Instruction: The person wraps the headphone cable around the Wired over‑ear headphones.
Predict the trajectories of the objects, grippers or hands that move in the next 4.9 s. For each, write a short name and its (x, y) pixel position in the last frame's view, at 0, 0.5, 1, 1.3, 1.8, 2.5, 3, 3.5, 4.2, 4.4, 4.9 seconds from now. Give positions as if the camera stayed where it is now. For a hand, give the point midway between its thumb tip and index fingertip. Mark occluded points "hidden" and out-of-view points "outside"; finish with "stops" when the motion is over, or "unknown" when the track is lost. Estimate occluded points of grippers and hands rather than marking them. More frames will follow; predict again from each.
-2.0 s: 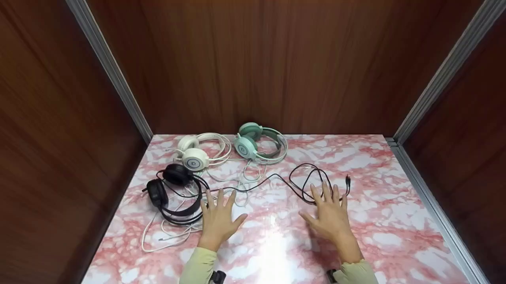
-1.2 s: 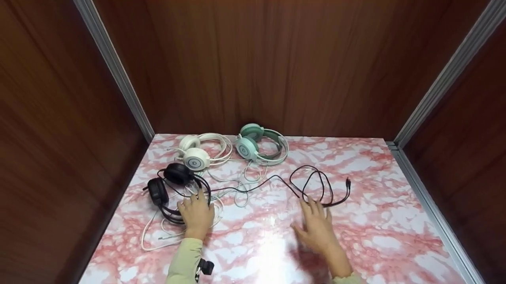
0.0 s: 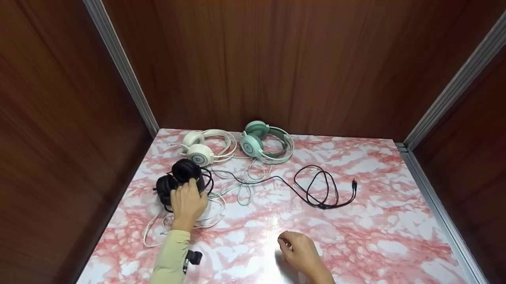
black wired over-ear headphones: (183, 183) (187, 179) (196, 188) (204, 192) (246, 209) (262, 200) (273, 199) (275, 188) (237, 180) (224, 178) (213, 183)
left hand: (202, 184) (200, 179) (186, 178) (187, 182) (216, 199) (227, 203) (241, 204) (244, 199) (214, 187) (205, 189) (189, 195)
right hand: (282, 238) (286, 240) (287, 241) (288, 242) (302, 229) (304, 217) unknown

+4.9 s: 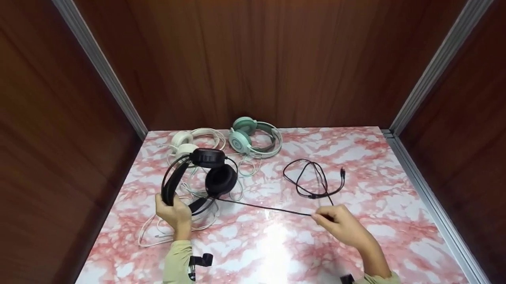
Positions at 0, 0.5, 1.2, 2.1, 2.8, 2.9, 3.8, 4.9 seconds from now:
black wired over-ear headphones: (200, 180) (197, 181) (243, 207) (241, 153) (207, 162) (203, 162) (231, 191) (267, 208)
left hand: (177, 193) (176, 190) (217, 183) (215, 170) (184, 175) (184, 172) (213, 177) (238, 193)
right hand: (322, 218) (329, 218) (326, 139) (291, 187) (309, 204) (311, 203) (308, 156) (292, 166)

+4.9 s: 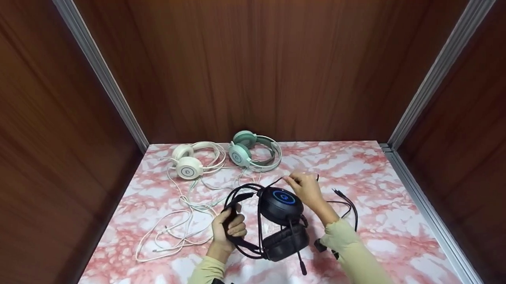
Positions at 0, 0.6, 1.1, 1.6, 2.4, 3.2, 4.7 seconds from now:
black wired over-ear headphones: (267, 222) (212, 176) (197, 179) (193, 178) (202, 194) (244, 193) (216, 176)
left hand: (238, 207) (191, 199) (175, 201) (172, 198) (186, 184) (210, 190) (192, 194)
right hand: (291, 180) (293, 213) (298, 215) (300, 222) (309, 202) (288, 192) (288, 231)

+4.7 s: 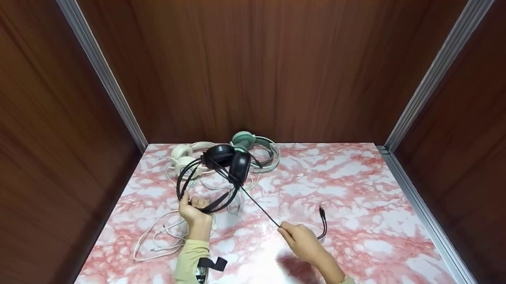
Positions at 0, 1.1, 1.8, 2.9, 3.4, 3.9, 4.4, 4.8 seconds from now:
black wired over-ear headphones: (215, 175) (223, 190) (257, 224) (257, 188) (265, 200) (271, 206) (279, 207) (306, 190)
left hand: (191, 193) (209, 182) (228, 198) (228, 201) (241, 207) (252, 216) (248, 224) (251, 231)
right hand: (286, 230) (310, 203) (308, 164) (283, 196) (284, 201) (292, 201) (304, 201) (328, 183)

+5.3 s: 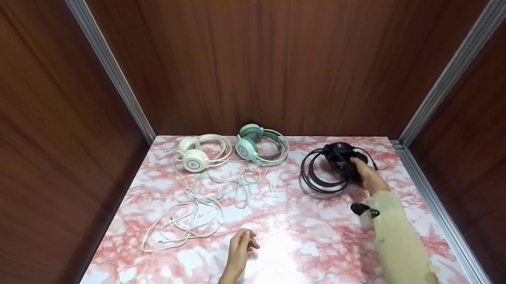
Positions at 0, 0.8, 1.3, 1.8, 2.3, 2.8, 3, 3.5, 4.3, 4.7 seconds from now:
mint green wired over-ear headphones: (261, 145) (261, 145) (261, 145) (261, 145) (261, 145) (261, 145) (261, 145) (261, 145) (262, 149) (266, 157)
left hand: (256, 230) (255, 231) (256, 232) (265, 247) (268, 238) (261, 196) (256, 184) (252, 173) (258, 190) (257, 196)
right hand: (352, 161) (355, 165) (360, 168) (322, 207) (298, 225) (284, 193) (278, 180) (274, 165) (275, 165) (268, 174)

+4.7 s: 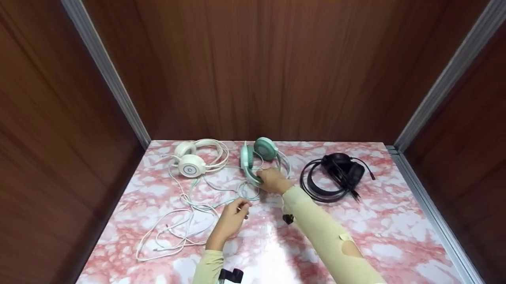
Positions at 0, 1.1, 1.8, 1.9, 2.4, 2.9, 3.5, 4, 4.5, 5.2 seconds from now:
mint green wired over-ear headphones: (264, 163) (275, 206) (286, 206) (287, 203) (306, 202) (313, 198) (319, 192) (331, 194) (314, 215) (320, 198)
left hand: (256, 202) (243, 220) (245, 223) (244, 222) (249, 206) (273, 220) (280, 230) (271, 224) (259, 209) (244, 219)
right hand: (265, 180) (272, 223) (301, 216) (305, 212) (340, 204) (352, 207) (362, 201) (373, 205) (353, 201) (360, 202)

